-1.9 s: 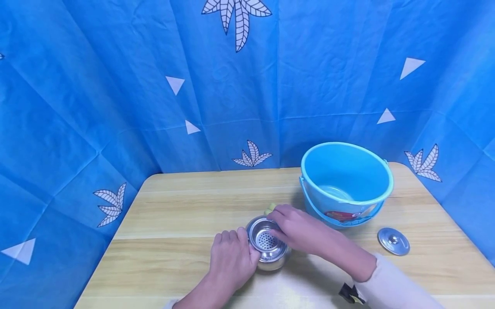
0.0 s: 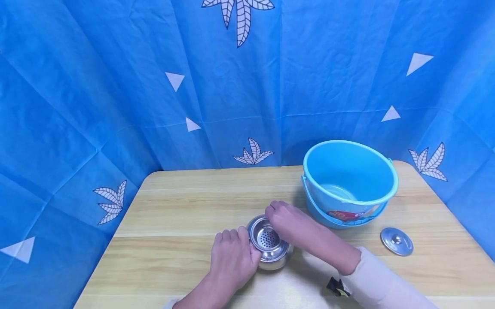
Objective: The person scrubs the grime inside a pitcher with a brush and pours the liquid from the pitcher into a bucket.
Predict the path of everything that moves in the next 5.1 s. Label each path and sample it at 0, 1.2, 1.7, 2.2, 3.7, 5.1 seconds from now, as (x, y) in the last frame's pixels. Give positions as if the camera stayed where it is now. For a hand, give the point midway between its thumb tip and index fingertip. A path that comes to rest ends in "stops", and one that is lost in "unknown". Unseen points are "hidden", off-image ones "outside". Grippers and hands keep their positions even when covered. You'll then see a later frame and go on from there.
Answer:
perforated metal tea strainer: (267, 236) (268, 233) (268, 231) (270, 228) (283, 237) (320, 249)
right hand: (269, 219) (268, 220) (269, 217) (272, 213) (286, 223) (318, 232)

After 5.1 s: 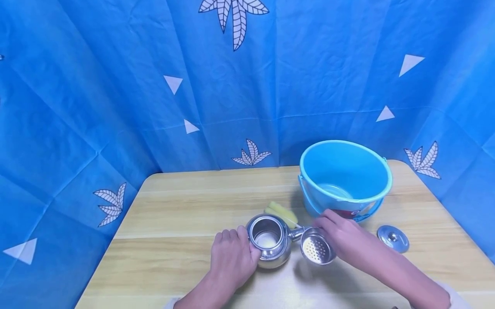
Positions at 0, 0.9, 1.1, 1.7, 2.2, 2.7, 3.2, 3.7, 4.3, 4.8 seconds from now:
perforated metal tea strainer: (317, 246) (341, 253) (344, 252) (357, 252) (367, 250) (371, 248) (372, 247) stops
right hand: (314, 230) (339, 238) (342, 238) (356, 236) (367, 237) (371, 235) stops

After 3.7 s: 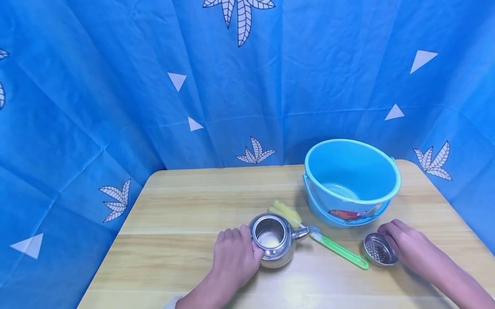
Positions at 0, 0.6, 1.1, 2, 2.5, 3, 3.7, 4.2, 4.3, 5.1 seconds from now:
right hand: (381, 237) (382, 235) (381, 235) (352, 236) (337, 246) (331, 250) (332, 248) (330, 252) (330, 252) (333, 247)

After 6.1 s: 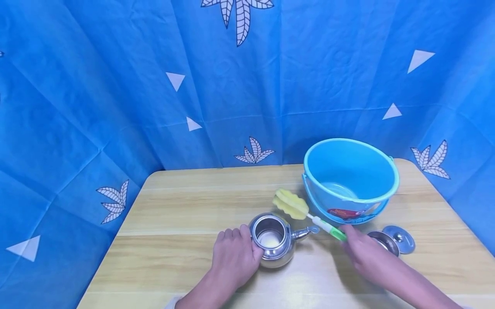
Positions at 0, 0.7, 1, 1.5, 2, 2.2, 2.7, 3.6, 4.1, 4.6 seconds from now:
yellow sponge brush with green handle: (322, 223) (322, 221) (321, 222) (320, 227) (319, 228) (319, 227) (315, 218) (282, 214) (275, 213) (272, 216)
right hand: (337, 240) (338, 236) (337, 237) (339, 240) (334, 235) (339, 228) (336, 213) (287, 201) (277, 204) (274, 209)

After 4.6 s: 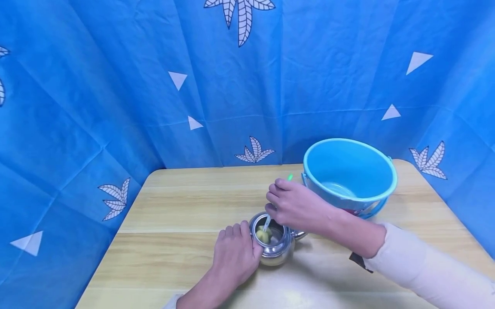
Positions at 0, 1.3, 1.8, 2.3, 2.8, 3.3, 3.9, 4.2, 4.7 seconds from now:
left hand: (247, 237) (270, 232) (268, 232) (268, 233) stops
right hand: (274, 207) (273, 210) (273, 207) (282, 207) (282, 226) (281, 219) (269, 213) (268, 212) (277, 219)

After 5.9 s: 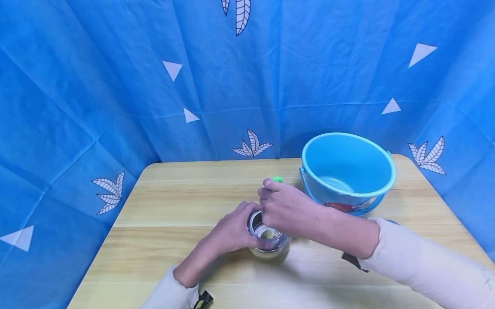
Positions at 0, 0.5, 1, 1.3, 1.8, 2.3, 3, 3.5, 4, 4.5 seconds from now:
yellow sponge brush with green handle: (271, 214) (273, 214) (267, 214) (267, 215) (274, 215) (281, 217) (287, 220) (285, 220) (287, 221) (292, 223)
right hand: (272, 212) (267, 211) (263, 209) (271, 210) (278, 217) (285, 213) (288, 216) (289, 217) (295, 220) (304, 222)

